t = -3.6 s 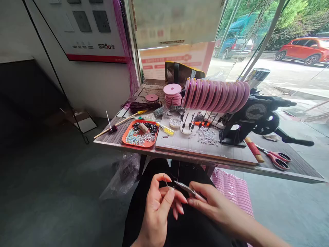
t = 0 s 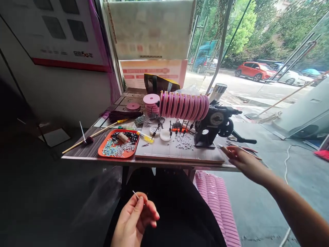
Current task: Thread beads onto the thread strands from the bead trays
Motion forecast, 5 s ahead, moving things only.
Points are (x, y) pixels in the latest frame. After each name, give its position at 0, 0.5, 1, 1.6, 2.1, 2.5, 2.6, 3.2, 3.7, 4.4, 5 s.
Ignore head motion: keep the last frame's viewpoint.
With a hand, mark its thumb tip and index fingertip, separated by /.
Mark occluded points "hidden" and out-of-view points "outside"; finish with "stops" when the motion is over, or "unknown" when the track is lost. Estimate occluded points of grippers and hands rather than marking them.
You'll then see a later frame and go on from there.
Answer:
pink-handled scissors: (238, 155) (235, 156) (211, 182) (172, 222) (172, 219) (174, 222) (174, 222) (174, 221) (203, 190) (234, 157) (234, 157)
thin metal rod: (138, 197) (143, 210) (144, 213) (144, 212) (143, 213) (143, 213) (143, 213) (143, 213) (148, 214) (149, 211) hidden
left hand: (146, 197)/(145, 201) (148, 206)/(149, 208) (149, 204)/(149, 211) (150, 203)/(151, 210) (150, 204)/(150, 211) (149, 205)/(150, 212) (149, 205)/(150, 211) (149, 205)/(150, 212) (149, 207)/(150, 208) (153, 206)/(154, 211) (154, 149)/(153, 153)

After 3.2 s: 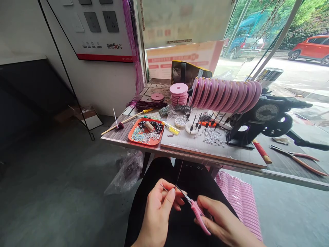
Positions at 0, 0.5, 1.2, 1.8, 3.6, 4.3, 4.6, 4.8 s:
pink-handled scissors: (194, 207) (230, 186) (279, 158) stops
thin metal rod: (169, 192) (173, 195) (174, 192) hidden (185, 144) stops
left hand: (176, 187)/(177, 193) (176, 188)/(177, 190) (180, 189)/(181, 193) (180, 137)/(178, 141) (154, 203)/(149, 209) (169, 134)/(170, 135) (168, 130)/(170, 133) (168, 129)/(171, 131)

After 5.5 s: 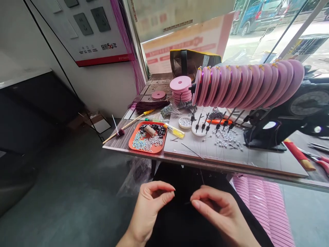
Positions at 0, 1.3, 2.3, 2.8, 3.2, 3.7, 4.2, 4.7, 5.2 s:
purple thread strand: (202, 178) (207, 185) (208, 184) (208, 184) (208, 185) (207, 185) (203, 184) stops
left hand: (175, 192)/(173, 188) (182, 208)/(183, 209) (179, 208)/(180, 215) (180, 208)/(182, 212) (180, 210)/(183, 213) (180, 208)/(182, 211) (179, 209)/(183, 214) stops
right hand: (190, 200)/(190, 208) (187, 209)/(185, 217) (186, 210)/(185, 218) (186, 209)/(186, 218) (186, 208)/(186, 217) (186, 210)/(185, 218) (185, 211)/(185, 220) (183, 210)/(184, 219) (182, 208)/(183, 217)

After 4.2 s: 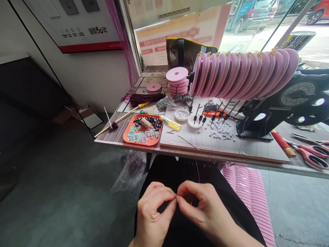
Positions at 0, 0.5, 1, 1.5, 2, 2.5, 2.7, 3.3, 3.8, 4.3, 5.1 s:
purple thread strand: (198, 173) (198, 173) (197, 172) hidden hidden hidden hidden (187, 167) (188, 167) hidden hidden
left hand: (175, 197)/(179, 202) (173, 196)/(178, 203) (173, 196)/(177, 204) (171, 191)/(175, 197) (175, 183)/(177, 187) (176, 188)/(177, 191) (179, 186)/(179, 189) (181, 187)/(180, 188) (181, 187)/(180, 190) (180, 183)/(179, 188) (192, 192)/(189, 195)
right hand: (181, 199)/(181, 207) (179, 198)/(179, 207) (178, 196)/(179, 205) (182, 179)/(181, 185) (203, 132)/(200, 131) (206, 138)/(205, 138) (196, 175)/(194, 173) (182, 184)/(179, 187) (181, 186)/(179, 189) (196, 166)/(193, 168) (191, 191)/(187, 149)

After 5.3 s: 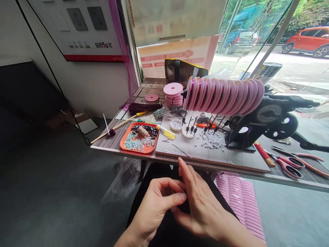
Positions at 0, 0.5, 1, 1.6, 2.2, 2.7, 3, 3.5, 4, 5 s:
purple thread strand: hidden hidden hidden (173, 195) (173, 195) (173, 195) (173, 195) (172, 194) (172, 194) (180, 178)
left hand: (190, 197)/(185, 197) (181, 191)/(176, 191) (183, 190)/(178, 192) (173, 197)/(172, 200) (172, 198)/(174, 200) (172, 199)/(174, 200) (169, 197)/(175, 199) (168, 196)/(173, 199) (170, 195)/(173, 199) (178, 196)/(179, 180)
right hand: (180, 206)/(181, 161) (176, 210)/(182, 165) (176, 210)/(177, 171) (177, 193)/(174, 199) (178, 196)/(175, 203) (178, 196)/(175, 203) (177, 196)/(175, 204) (177, 197)/(173, 194) (176, 195)/(173, 200) (182, 183)/(185, 184)

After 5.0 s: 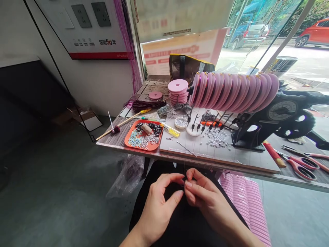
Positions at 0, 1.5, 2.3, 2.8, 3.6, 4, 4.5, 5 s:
purple thread strand: (185, 176) (192, 171) (175, 187) (174, 187) (165, 175) (168, 175) (174, 169) (173, 174)
small silver bead: hidden hidden hidden hidden hidden hidden (153, 149) (168, 172)
left hand: (182, 192)/(184, 178) (178, 193)/(180, 192) (172, 185)/(173, 193) (169, 185)/(171, 194) (147, 143)/(149, 145) (150, 142)/(151, 144) (155, 147)/(154, 150) (169, 173)/(159, 170)
right hand: (186, 180)/(189, 181) (179, 189)/(184, 199) (178, 190)/(176, 192) (176, 183)/(180, 194) (168, 170)/(174, 181) (170, 169)/(175, 180) (178, 166)/(180, 176) (180, 174)/(179, 181)

